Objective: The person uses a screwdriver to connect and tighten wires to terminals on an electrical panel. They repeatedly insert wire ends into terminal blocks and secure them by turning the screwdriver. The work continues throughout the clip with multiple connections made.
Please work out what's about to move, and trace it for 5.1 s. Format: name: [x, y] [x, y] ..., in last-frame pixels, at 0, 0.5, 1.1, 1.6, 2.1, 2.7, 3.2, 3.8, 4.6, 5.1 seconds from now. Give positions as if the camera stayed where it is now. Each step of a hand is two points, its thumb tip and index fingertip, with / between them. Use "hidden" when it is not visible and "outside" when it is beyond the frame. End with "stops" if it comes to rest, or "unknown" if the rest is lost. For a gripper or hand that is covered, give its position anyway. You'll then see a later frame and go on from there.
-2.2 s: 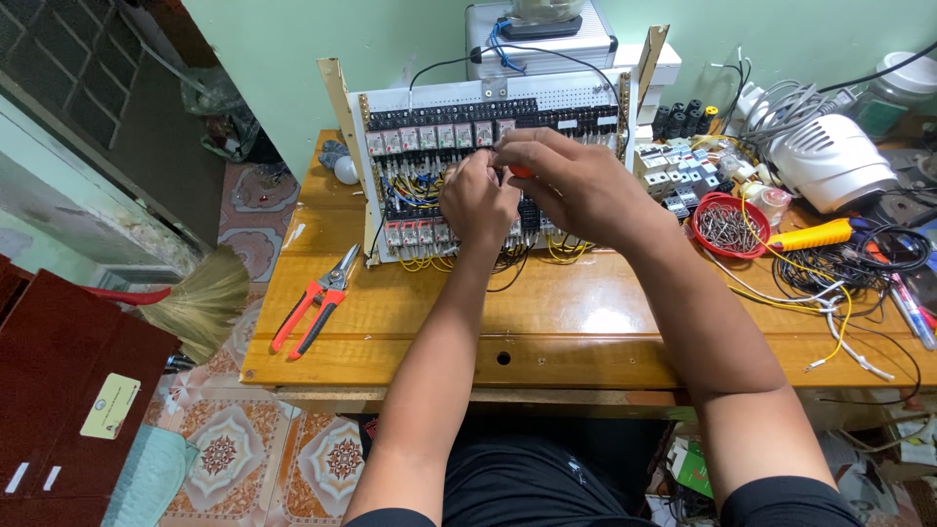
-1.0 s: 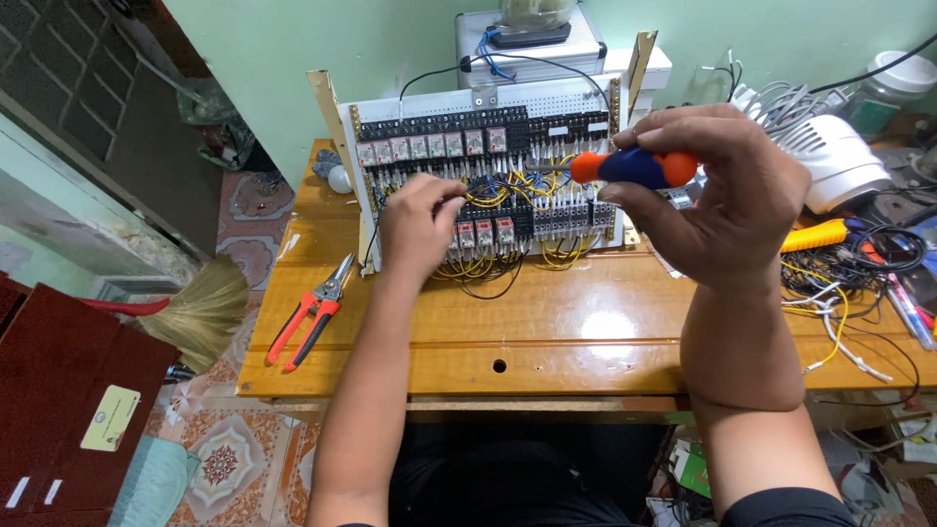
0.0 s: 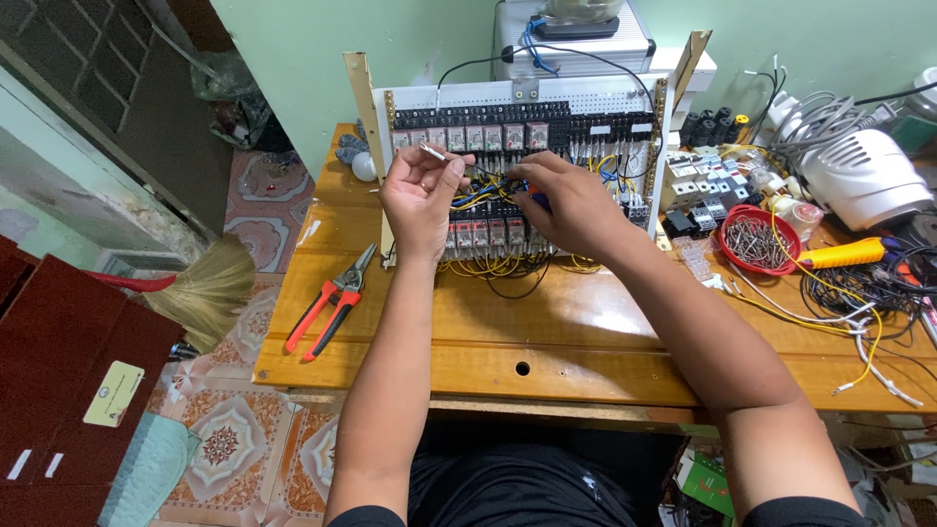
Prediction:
orange and blue screwdriver: [539, 201] [531, 210] [523, 175] [529, 164] [522, 175] [522, 174] [522, 178] [513, 179] [533, 160] [525, 179]
dark wire with white ferrule: [448, 161] [473, 159] [470, 160] [479, 175] [480, 183] [481, 185] [481, 187] [474, 181] [457, 186] [457, 188]
left hand: [461, 160]/[443, 150] [464, 166]/[465, 154] [462, 165]/[463, 164] [472, 176]/[473, 178] [484, 183]/[483, 185] [478, 185]/[478, 186] [483, 187]/[481, 187] [474, 180]/[466, 190] [471, 179]/[466, 187] [467, 185]/[463, 195]
right hand: [517, 196]/[509, 174] [507, 212]/[499, 184] [492, 166]/[487, 157] [495, 164]/[498, 165] [494, 177]/[489, 175] [495, 174]/[495, 178] [495, 180]/[494, 181] [490, 171]/[484, 158] [507, 168]/[506, 128] [510, 193]/[534, 161]

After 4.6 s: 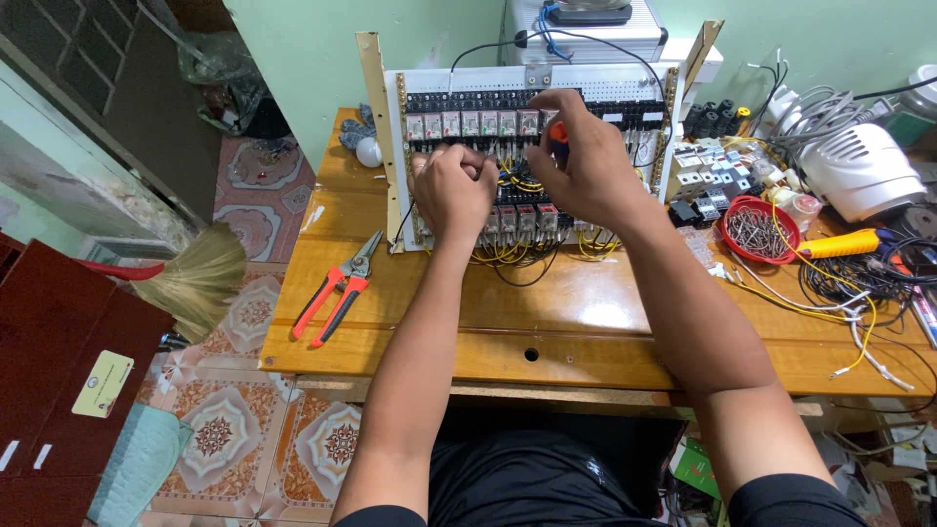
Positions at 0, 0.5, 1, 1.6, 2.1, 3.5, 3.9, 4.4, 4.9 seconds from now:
orange and blue screwdriver: [558, 142] [562, 158] [519, 156] [504, 143] [492, 133] [489, 134] [489, 138] [489, 143] [610, 149]
right hand: [531, 150]/[532, 108] [546, 172]/[573, 139] [505, 162]/[518, 152] [480, 165]/[485, 164] [490, 148]/[476, 141] [487, 151]/[464, 135] [485, 159]/[473, 145] [493, 156]/[475, 149] [619, 137]/[646, 108]

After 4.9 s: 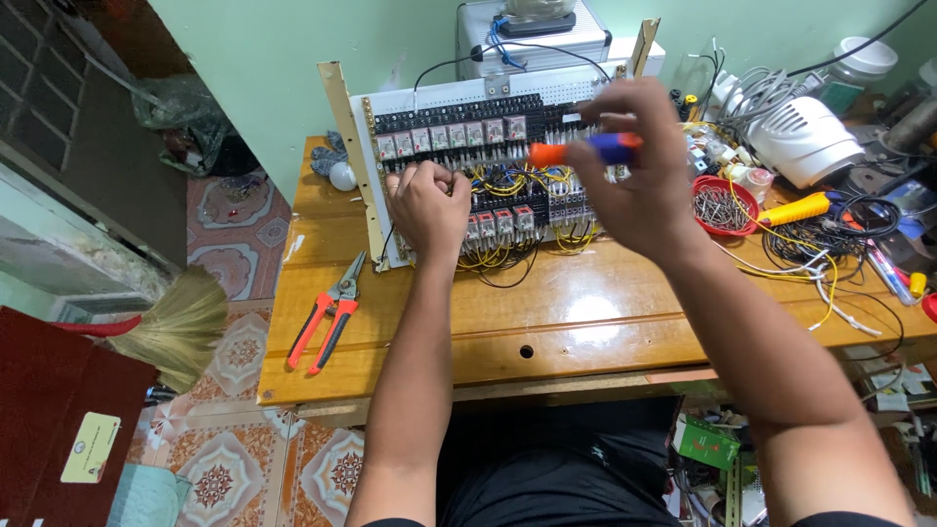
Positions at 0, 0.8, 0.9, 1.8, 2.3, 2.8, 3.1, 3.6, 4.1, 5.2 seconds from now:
orange and blue screwdriver: [564, 152] [655, 279] [656, 279] [664, 283] [841, 253] [735, 264] [737, 256] [795, 238] [642, 251] [605, 262]
yellow wire with white ferrules: hidden hidden hidden hidden [754, 269] [710, 258] [709, 253] [767, 224] [591, 229] [549, 254]
left hand: [452, 177]/[448, 189] [450, 182]/[444, 185] [450, 180]/[444, 184] [450, 178]/[442, 182] [455, 174]/[440, 175] [453, 173]/[438, 170] [453, 179]/[440, 176] [448, 163]/[440, 163] [578, 228]/[572, 204] [557, 261]/[551, 248]
right hand: [570, 140]/[590, 112] [680, 271]/[696, 253] [677, 273]/[696, 253] [690, 271]/[705, 253] [813, 251]/[814, 227] [717, 269]/[718, 254] [725, 265]/[722, 244] [765, 223]/[765, 205] [593, 234]/[600, 229] [558, 252]/[561, 251]

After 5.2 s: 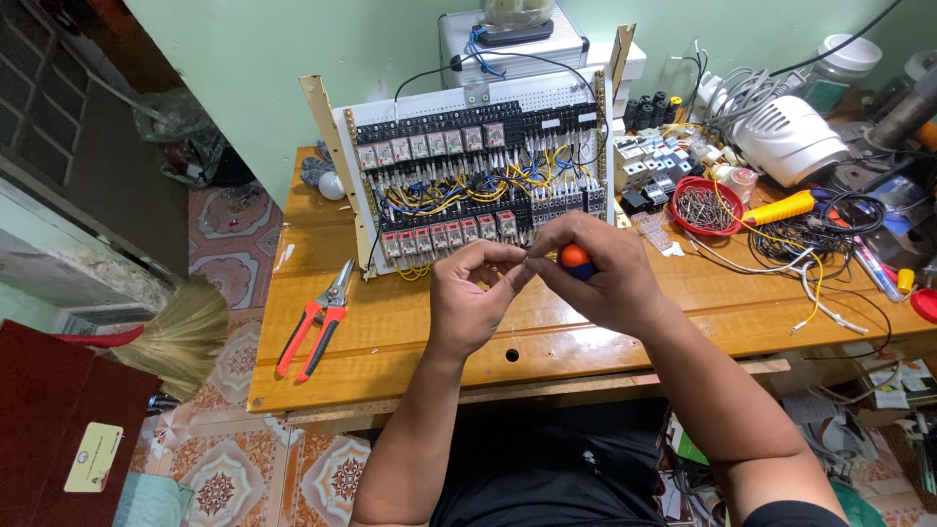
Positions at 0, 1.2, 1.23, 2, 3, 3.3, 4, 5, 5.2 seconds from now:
orange and blue screwdriver: [577, 263] [590, 238] [590, 238] [587, 234] [588, 234] [588, 233] [587, 234] [577, 237] [568, 244]
yellow wire with white ferrules: [524, 256] [493, 191] [493, 191] [492, 194] [493, 192] [493, 192] [494, 192] [483, 194] [479, 196]
left hand: [534, 264]/[528, 251] [428, 181]/[425, 184] stops
right hand: [532, 254]/[533, 253] [567, 195]/[569, 192] [568, 194]/[569, 192] [555, 207]/[558, 205] [556, 207]/[559, 205] [556, 207]/[559, 205] [554, 208]/[558, 206] [568, 212]/[558, 193] [551, 219]/[546, 203]

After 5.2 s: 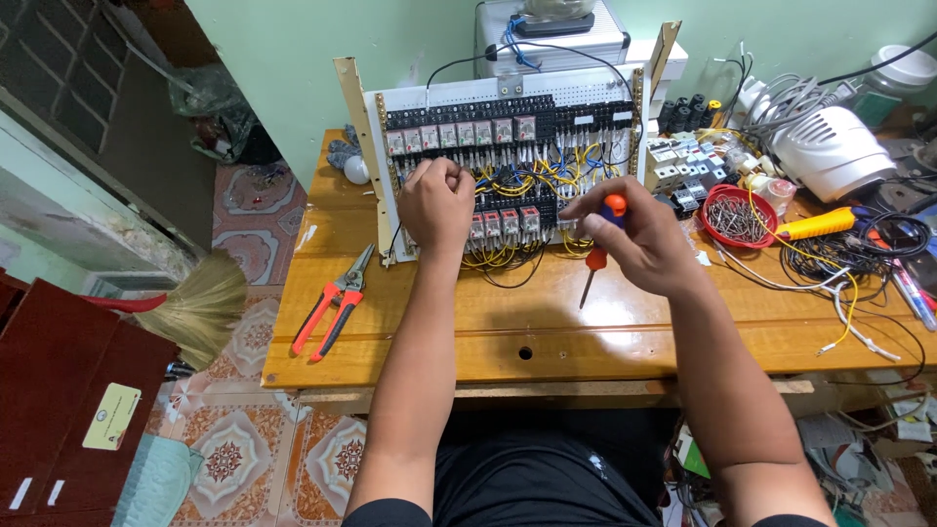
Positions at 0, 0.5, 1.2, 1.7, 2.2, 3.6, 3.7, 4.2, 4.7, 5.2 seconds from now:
orange and blue screwdriver: [600, 246] [522, 170] [493, 158] hidden hidden hidden hidden [512, 156] [577, 196] [543, 228]
yellow wire with white ferrules: [509, 190] [487, 184] hidden hidden hidden hidden hidden hidden [492, 187] [475, 223]
right hand: [586, 219]/[580, 203] [505, 172]/[511, 170] [476, 157]/[475, 158] [460, 167]/[459, 161] [453, 167]/[444, 156] [453, 159]/[460, 156] [449, 157]/[463, 156] [484, 156]/[496, 143] [575, 128]/[560, 163] [503, 229]/[505, 225]

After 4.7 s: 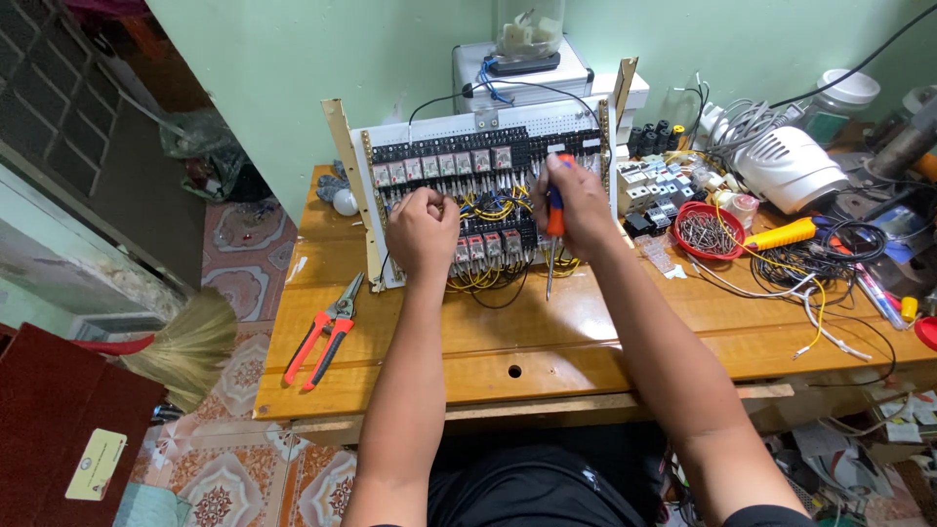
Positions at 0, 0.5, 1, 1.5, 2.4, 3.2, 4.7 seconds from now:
orange and blue screwdriver: [556, 217] [527, 248] [506, 258] [558, 224] [551, 228] [558, 224] [561, 222]
yellow wire with white ferrules: [477, 212] [462, 246] [473, 230] [499, 210] [507, 210] stops
left hand: [444, 204]/[442, 207] [460, 210]/[449, 202] [462, 207]/[458, 203] [479, 210]/[478, 206] [511, 216]/[508, 214] [506, 210]/[506, 208] [514, 217]/[508, 213]
right hand: [550, 154]/[539, 187] [489, 251]/[491, 247] [485, 280]/[484, 255] [519, 217]/[527, 207] [520, 228]/[519, 217] [523, 221]/[527, 209] [521, 220]/[532, 209]

